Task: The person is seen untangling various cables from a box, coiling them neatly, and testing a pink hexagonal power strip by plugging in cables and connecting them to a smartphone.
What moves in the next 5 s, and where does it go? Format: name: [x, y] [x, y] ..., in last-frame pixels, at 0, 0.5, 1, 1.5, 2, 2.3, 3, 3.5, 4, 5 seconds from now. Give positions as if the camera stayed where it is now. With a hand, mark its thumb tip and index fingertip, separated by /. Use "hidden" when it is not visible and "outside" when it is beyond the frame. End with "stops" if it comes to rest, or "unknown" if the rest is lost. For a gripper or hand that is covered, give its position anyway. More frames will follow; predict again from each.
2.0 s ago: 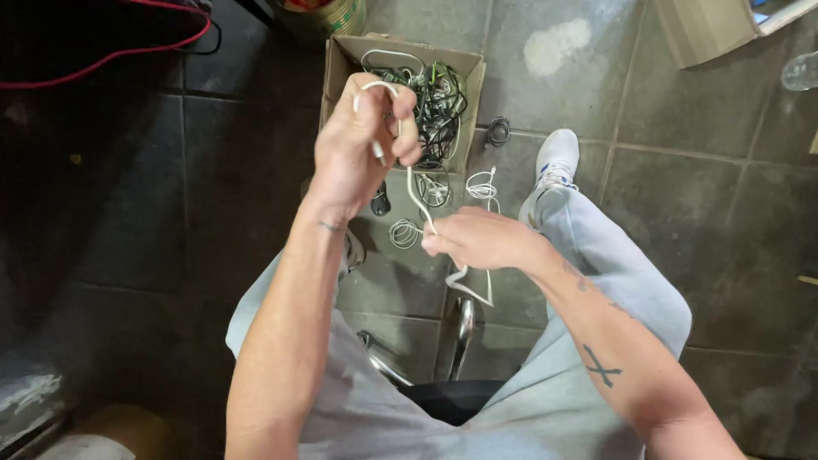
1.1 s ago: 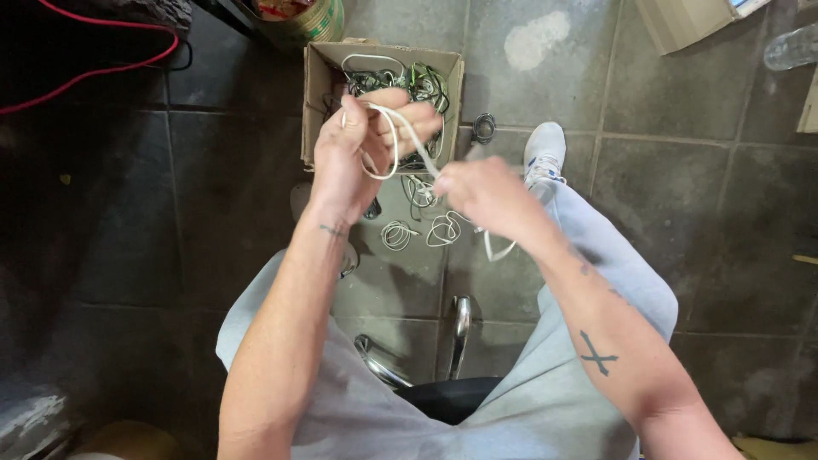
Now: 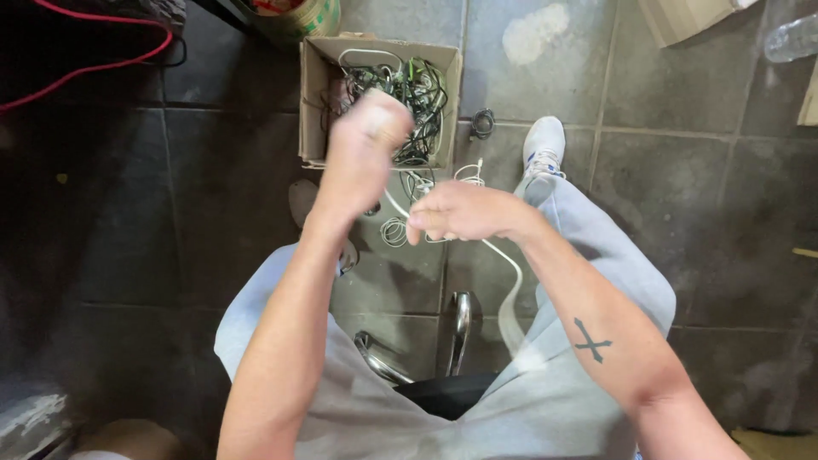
thick white USB cable: [394, 198] [419, 157] [382, 206] [404, 179] [398, 151] [424, 149] [425, 151] [416, 140] [424, 142] [430, 133]
left hand: [404, 112]/[414, 126] [431, 174]/[428, 183] [409, 127]/[407, 137] [441, 222]/[429, 202] [410, 136]/[440, 127] [404, 120]/[451, 92] [430, 131]/[455, 131] [432, 134]/[415, 159] [437, 148]/[426, 152] [427, 121]/[418, 115]
right hand: [410, 218]/[412, 241] [467, 149]/[465, 173] [415, 224]/[420, 245] [433, 189]/[431, 217] [449, 146]/[441, 134] [449, 111]/[449, 123] [442, 141]/[428, 154] [434, 148]/[430, 154] [453, 123]/[439, 147] [444, 125]/[442, 150]

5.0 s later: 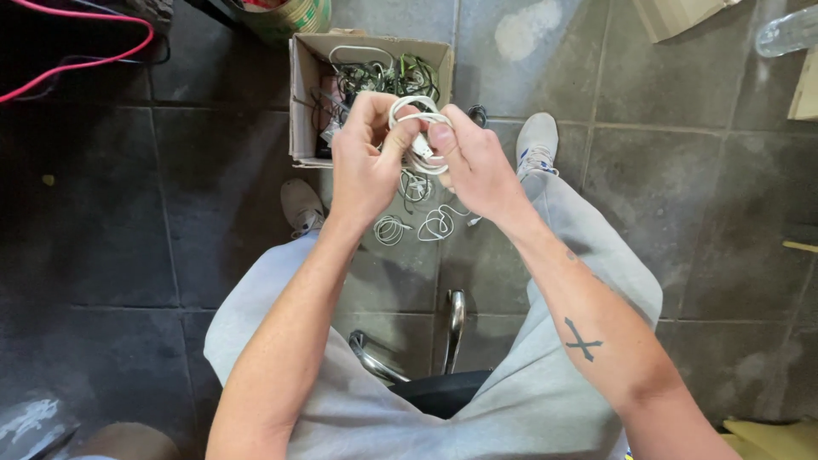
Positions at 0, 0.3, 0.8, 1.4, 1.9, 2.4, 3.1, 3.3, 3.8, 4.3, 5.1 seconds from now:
thick white USB cable: [419, 132] [419, 139] [420, 146] [430, 139] [436, 154] [427, 153] [424, 149] [452, 138] [438, 153] [446, 282] [503, 239]
left hand: [416, 119]/[407, 113] [411, 118]/[404, 119] [420, 118]/[405, 125] [424, 150]/[406, 139] [414, 146]/[411, 166] [415, 145]/[389, 144] [414, 155]/[409, 135] [449, 163]/[450, 167] [421, 151]/[416, 144] [455, 261]/[451, 260] [411, 153]/[406, 138]
right hand: [434, 123]/[432, 148] [426, 132]/[430, 151] [409, 158]/[426, 181] [432, 129]/[434, 144] [463, 111]/[453, 163] [440, 118]/[434, 167] [426, 147]/[434, 154] [444, 122]/[456, 133] [438, 163]/[444, 149] [463, 152]/[466, 134] [470, 144]/[471, 136]

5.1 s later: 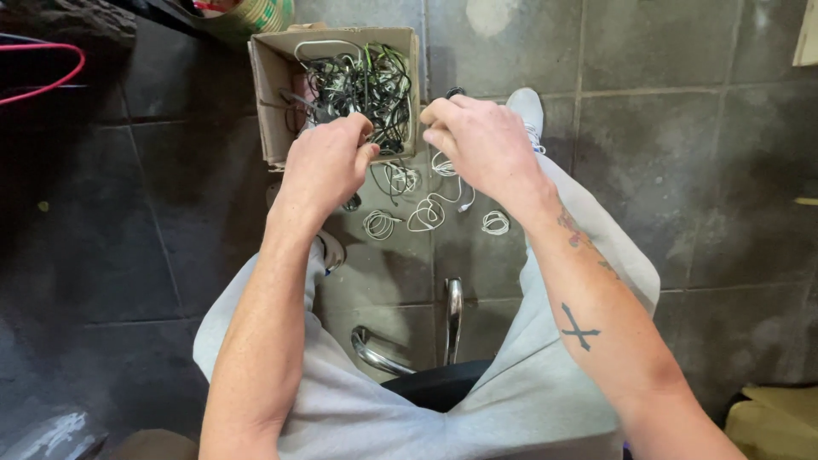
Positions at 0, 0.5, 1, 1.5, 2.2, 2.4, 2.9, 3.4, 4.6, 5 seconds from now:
black USB cable: [386, 180] [386, 180] [389, 166] [393, 150] [337, 155] [372, 129] [581, 106] [517, 17] [369, 159] [415, 174]
left hand: [373, 149]/[368, 133] [363, 146]/[357, 134] [401, 186]/[394, 172] [394, 148]/[385, 148] [320, 155]/[303, 144] [344, 172]/[323, 102] [349, 161]/[344, 172] [312, 107]/[301, 142] [307, 88]/[364, 81] [406, 175]/[406, 214]
right hand: [431, 134]/[431, 126] [420, 143]/[422, 136] [420, 149]/[425, 140] [455, 125]/[439, 104] [366, 146]/[347, 147] [405, 97]/[385, 116] [641, 4]/[607, 50] outside [390, 208]/[394, 227] [414, 154]/[421, 160]

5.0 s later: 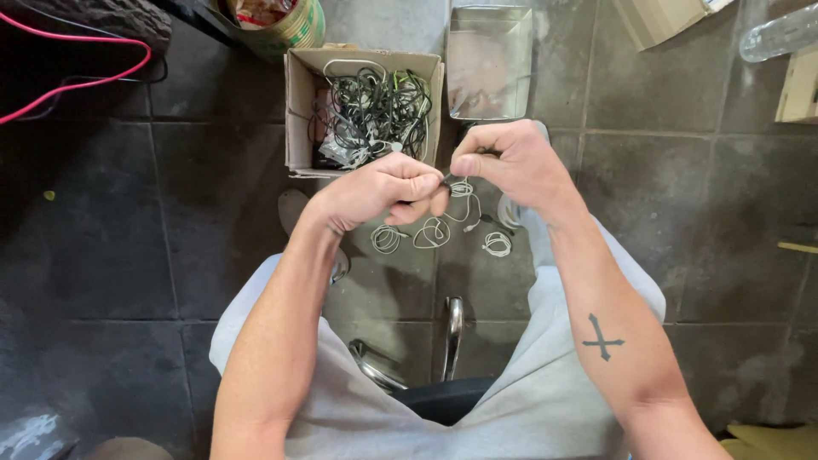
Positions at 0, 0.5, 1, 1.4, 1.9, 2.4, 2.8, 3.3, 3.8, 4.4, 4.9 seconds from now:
black USB cable: [447, 181] [410, 172] [440, 184] [413, 173] [366, 117] [416, 116] [427, 157] [416, 173] [442, 188] [485, 212] [522, 211]
left hand: [441, 181]/[437, 217] [418, 160]/[415, 159] [413, 184]/[397, 189] [426, 171]/[400, 186] [310, 98]/[298, 156] [389, 103]/[385, 147] [414, 135]/[456, 122] [402, 133]/[417, 132] [433, 198]/[424, 222] [444, 183]/[440, 192] [496, 219]/[464, 248]
right hand: [447, 163]/[453, 170] [410, 213]/[411, 223] [501, 148]/[514, 87] [431, 169]/[427, 167] [505, 150]/[496, 106] [436, 128]/[414, 155] [446, 180]/[450, 192] [432, 189]/[437, 202] [463, 134]/[459, 135] [459, 218]/[461, 225] outside

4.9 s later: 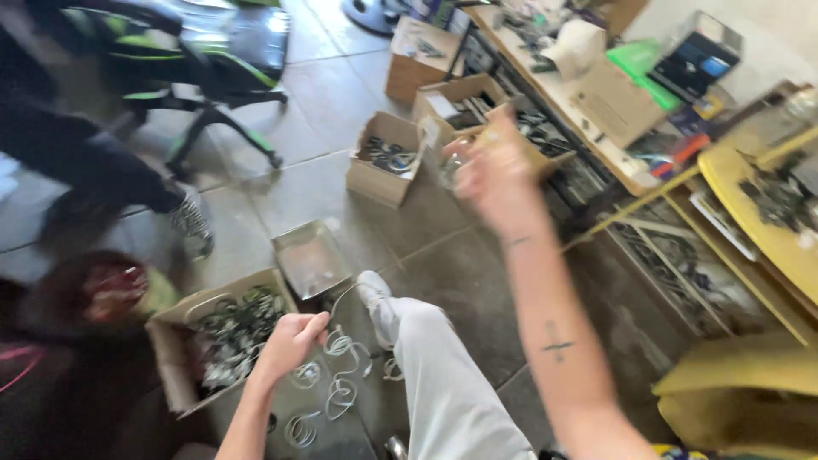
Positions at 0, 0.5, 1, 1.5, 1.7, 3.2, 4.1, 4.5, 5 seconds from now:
black USB cable: [339, 303] [289, 415] [313, 421] [330, 425] [359, 373] hidden [375, 388] outside outside
left hand: [326, 315]/[320, 347] [293, 418]/[314, 447] outside outside outside unknown
right hand: [476, 144]/[489, 128] [330, 312]/[294, 284] outside [317, 403]/[306, 418] [344, 352]/[331, 366] [249, 265]/[203, 251] [365, 354]/[345, 348] outside outside

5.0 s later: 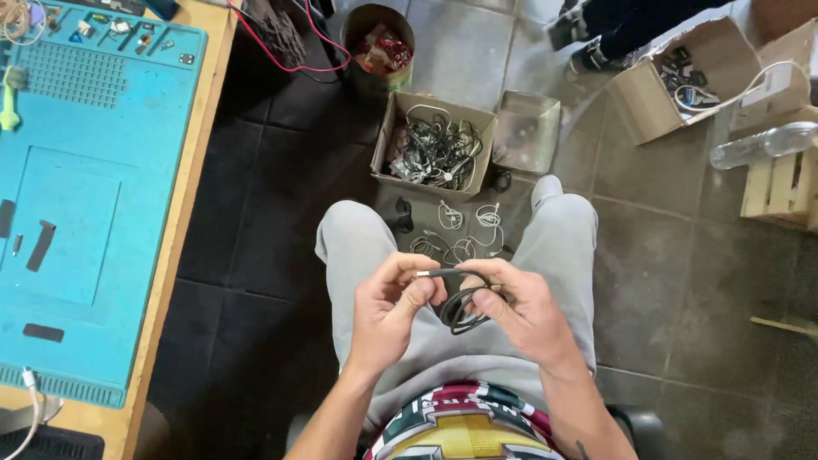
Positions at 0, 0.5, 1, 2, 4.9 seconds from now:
black USB cable: [463, 298] [463, 329] [458, 321] [460, 280] [458, 341]
left hand: [434, 279]/[441, 266] [439, 283]/[462, 280] [468, 308]/[474, 304] [375, 249]/[385, 242] [456, 318]/[438, 319]
right hand: [477, 294]/[460, 268] [471, 297]/[456, 319] [469, 294]/[471, 313] [499, 285]/[506, 282] [452, 342]/[456, 290]

